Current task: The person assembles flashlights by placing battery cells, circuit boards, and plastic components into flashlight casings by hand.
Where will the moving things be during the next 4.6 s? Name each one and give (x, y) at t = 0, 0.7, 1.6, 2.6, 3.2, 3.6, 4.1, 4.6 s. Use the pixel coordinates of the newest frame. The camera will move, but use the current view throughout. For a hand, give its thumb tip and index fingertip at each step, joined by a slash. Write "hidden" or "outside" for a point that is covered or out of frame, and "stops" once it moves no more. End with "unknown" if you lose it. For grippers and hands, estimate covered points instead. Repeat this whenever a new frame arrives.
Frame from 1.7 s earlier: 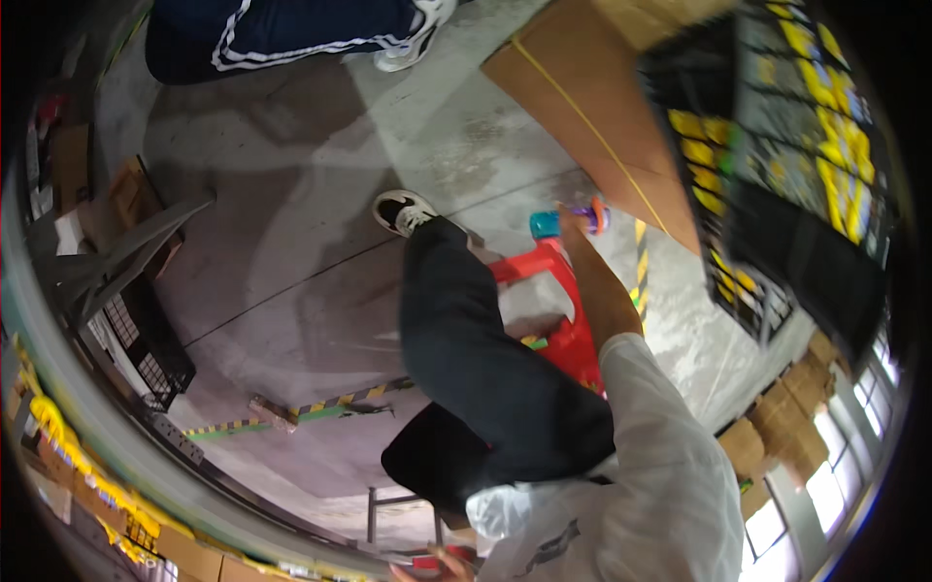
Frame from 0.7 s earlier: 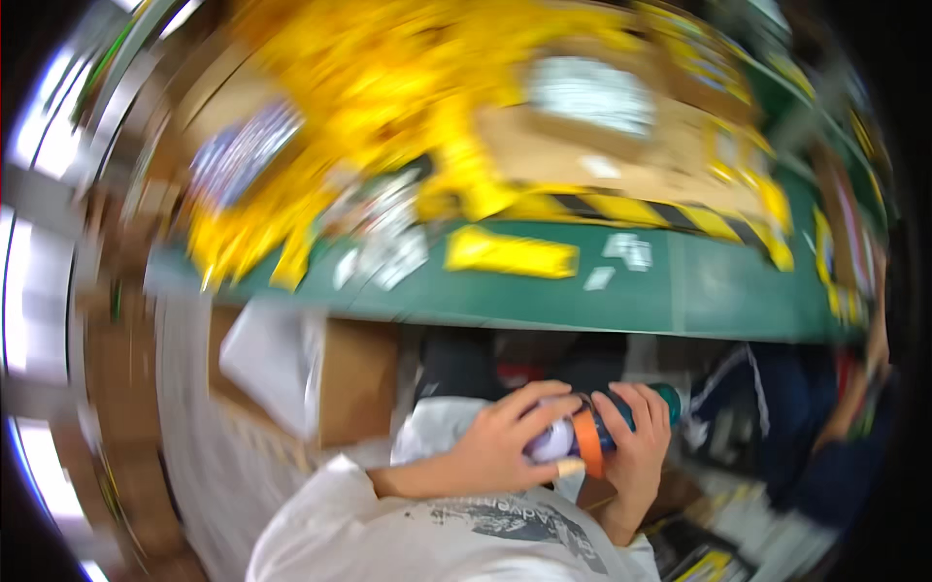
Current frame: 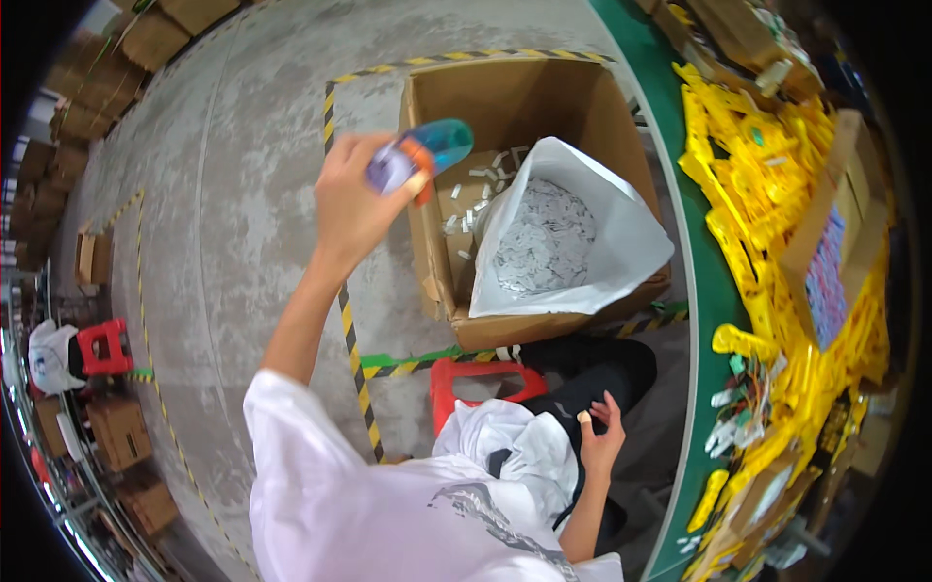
purple and teal water bottle: (418, 154) (461, 161) hidden hidden hidden hidden hidden hidden
wired circuit board with white LED strip: hidden hidden hidden hidden hidden hidden (761, 443) (770, 472)
left hand: (421, 180)/(401, 142) (461, 170)/(461, 149) (481, 100)/(474, 92) (783, 416)/(789, 410) (864, 445)/(868, 434) (830, 444)/(829, 430) (795, 391)/(796, 385) (764, 426)/(766, 423)
right hand: (586, 417)/(607, 393) (593, 402)/(595, 402) (601, 417)/(597, 417) (595, 429)/(596, 424) (691, 541)/(698, 529) (768, 447)/(775, 436) (760, 447)/(776, 435) (763, 477)/(770, 468)

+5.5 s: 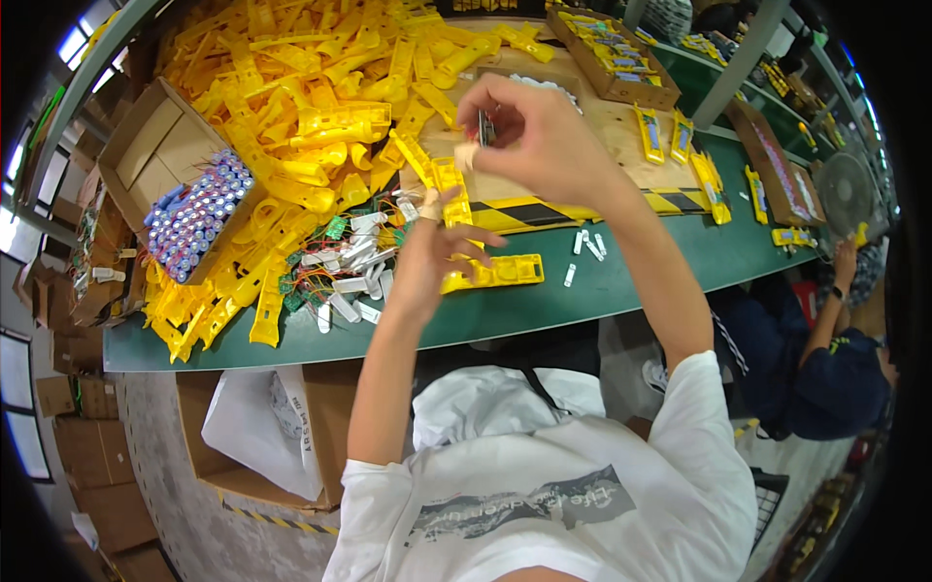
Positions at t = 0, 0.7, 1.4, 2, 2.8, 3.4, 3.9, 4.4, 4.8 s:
yellow flashlight casing: (494, 272) (494, 272) (508, 270) (480, 294) (489, 290) (462, 286) (484, 292) (428, 207) (451, 196)
wired circuit board with white LED strip: (484, 131) (552, 308) (585, 304) (558, 279) (548, 247) (542, 266) (560, 280) (569, 311) (564, 317)
left hand: (440, 200)/(468, 199) (575, 310)/(579, 286) (524, 285)/(531, 248) (519, 292)/(532, 262) (527, 332)/(532, 331) (519, 282)/(499, 254) (535, 272)/(515, 257) (485, 208)/(468, 190) (485, 204)/(474, 192)
right hand: (476, 160)/(477, 136) (561, 331)/(558, 319) (593, 305)/(592, 319) (565, 291)/(575, 281) (557, 272)/(555, 244) (543, 278)/(547, 256) (547, 287)/(555, 266) (567, 328)/(561, 280) (566, 333)/(572, 280)

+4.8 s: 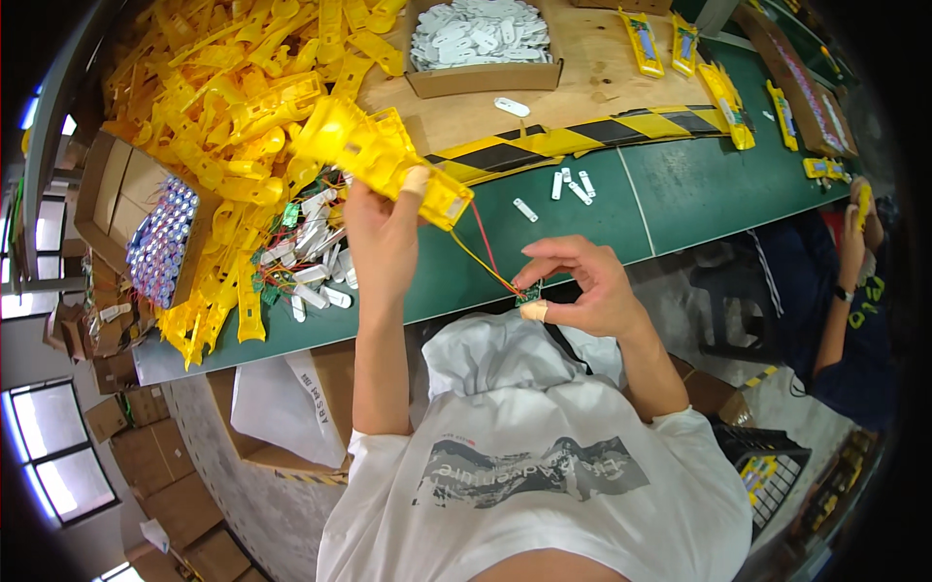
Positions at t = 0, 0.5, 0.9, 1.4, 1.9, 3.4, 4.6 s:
yellow flashlight casing: (383, 163) (349, 156) (347, 194) (466, 257) (474, 266) (495, 260) (499, 282)
wired circuit board with white LED strip: (527, 292) (541, 262) (546, 233) (478, 230) (497, 261) (501, 242) (500, 254)
left hand: (413, 169)/(402, 154) (410, 162)/(389, 139) (374, 206)/(319, 164) (475, 252)/(483, 252) (485, 271)/(491, 271) (476, 252)/(468, 201) (481, 264)/(484, 240)
right hand: (534, 309)/(532, 247) (544, 280)/(544, 241) (549, 252)/(558, 242) (511, 250)/(499, 234) (519, 275)/(512, 258) (518, 242)/(518, 232) (519, 271)/(521, 231)

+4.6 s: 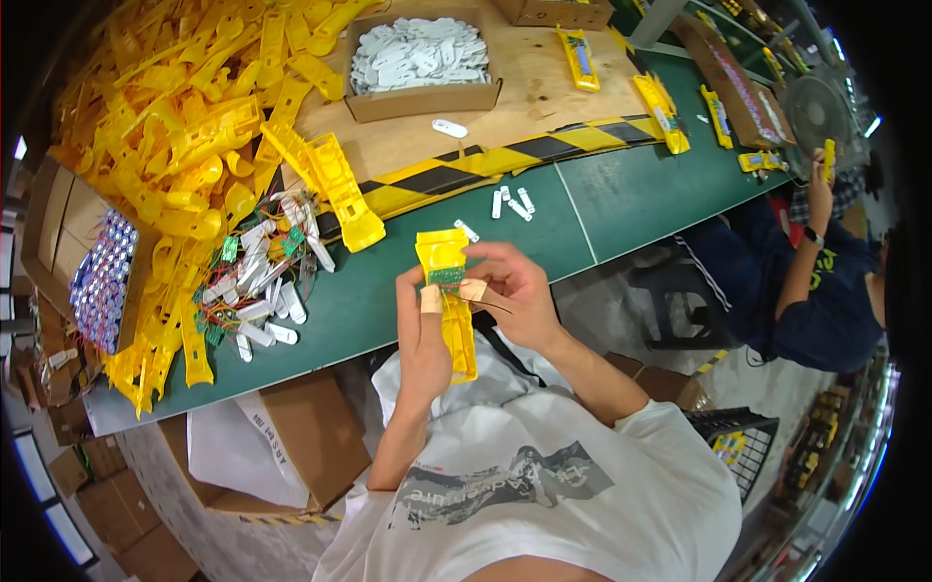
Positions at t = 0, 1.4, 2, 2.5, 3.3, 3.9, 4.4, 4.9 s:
yellow flashlight casing: (449, 303) (411, 291) (414, 263) (429, 278) (456, 254) (500, 241) (477, 248) (479, 246)
wired circuit board with white LED strip: (447, 275) (398, 271) (425, 264) (422, 267) (451, 238) (500, 245) (480, 258) (478, 255)
white oval plastic piece: (450, 128) (433, 125) (438, 254) (452, 264) (489, 238) (524, 237) (501, 249) (502, 245)
left hand: (429, 287)/(430, 262) (410, 275)/(401, 253) (420, 275)/(419, 255) (421, 273)/(419, 258) (443, 239)/(444, 223) (493, 246)/(498, 232) (472, 262)/(478, 244) (475, 258)/(481, 242)
right hand: (468, 290)/(467, 250) (455, 145)/(456, 139) (455, 271)/(449, 266) (455, 292)/(439, 251) (479, 263)/(472, 224) (514, 267)/(512, 228) (501, 279)/(493, 242) (503, 277)/(499, 238)

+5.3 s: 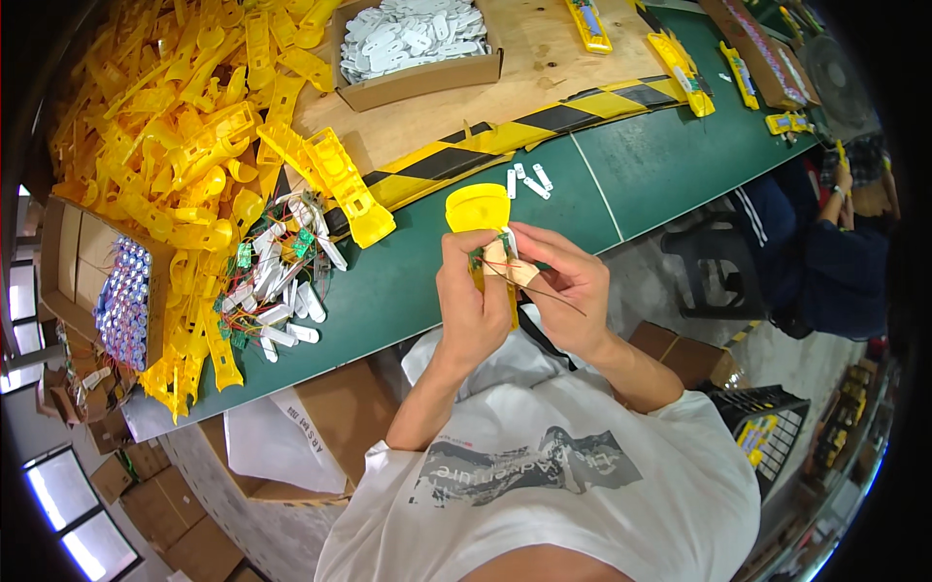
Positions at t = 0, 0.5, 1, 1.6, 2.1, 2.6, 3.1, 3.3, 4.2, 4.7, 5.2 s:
yellow flashlight casing: (485, 244) (503, 237) (572, 193) (642, 56) stops
wired circuit board with white LED strip: (488, 255) (505, 235) (567, 182) (635, 43) (634, 35) stops
yellow flashlight casing: (349, 186) (349, 186) (349, 186) (349, 186) (349, 186) (349, 186) (362, 202) (413, 275) (371, 332) (392, 187) (361, 213)
wired circuit board with white LED strip: hidden hidden hidden hidden hidden hidden (325, 242) (327, 231) (317, 161) (445, 87) (436, 81)
tangle of wired circuit boards: hidden hidden hidden hidden hidden hidden hidden hidden (310, 222) (451, 217) (436, 203)
left hand: (493, 255)/(492, 235) (509, 235)/(507, 221) (576, 210)/(514, 144) (448, 318)/(445, 296) (451, 305)/(453, 289) (452, 296)/(446, 278) (400, 260)/(376, 231) (383, 306)/(361, 281) (352, 306)/(351, 289) (421, 196)/(405, 178) (389, 180)/(381, 170)
right hand: (517, 273)/(512, 234) (530, 264)/(524, 228) (572, 256)/(585, 175) (638, 76)/(659, 56) (607, 79)/(608, 64) (434, 19)/(435, 12) (333, 101)/(325, 88) (302, 197)/(303, 187) (326, 159)/(311, 163) (458, 94)/(441, 90) (450, 64)/(431, 80)

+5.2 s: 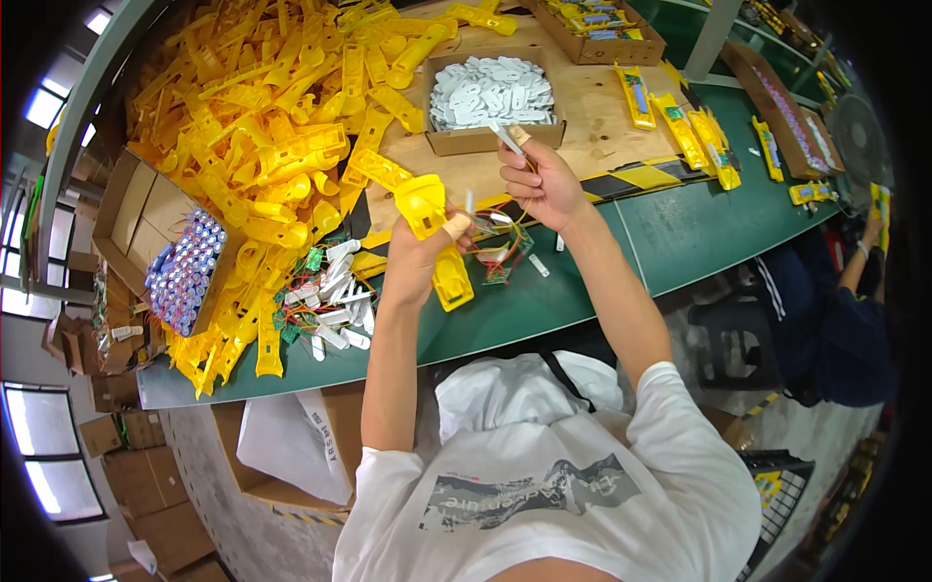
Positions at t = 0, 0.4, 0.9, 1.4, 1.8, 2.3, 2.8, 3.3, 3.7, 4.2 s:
yellow flashlight casing: (435, 242) (410, 247) (398, 246) (391, 260) (339, 276) (333, 273) (362, 264) (385, 281) (483, 292) (509, 293)
wired circuit board with white LED strip: (510, 143) (438, 138) (427, 213) (440, 195) (439, 159) (412, 238) (421, 261) (427, 178) (543, 218) hidden
tangle of wired circuit boards: (498, 244) (466, 262) (455, 264) (441, 255) (394, 218) (400, 276) (397, 289) (424, 262) stops
left hand: (463, 219)/(456, 209) (447, 238)/(442, 224) (427, 232)/(426, 226) (417, 244)/(419, 249) (326, 240)/(330, 237) (356, 263)/(358, 269) (381, 271)/(368, 256) (408, 265)/(406, 256) (497, 253)/(504, 251) (533, 291)/(519, 269)
right hand: (523, 130)/(507, 142) (449, 119)/(437, 146) (442, 198)/(435, 181) (441, 187)/(432, 183) (437, 151)/(428, 151) (436, 228)/(436, 222) (441, 261)/(433, 246) (417, 122)/(402, 134) (536, 161)/(506, 164) (528, 313)/(536, 297)

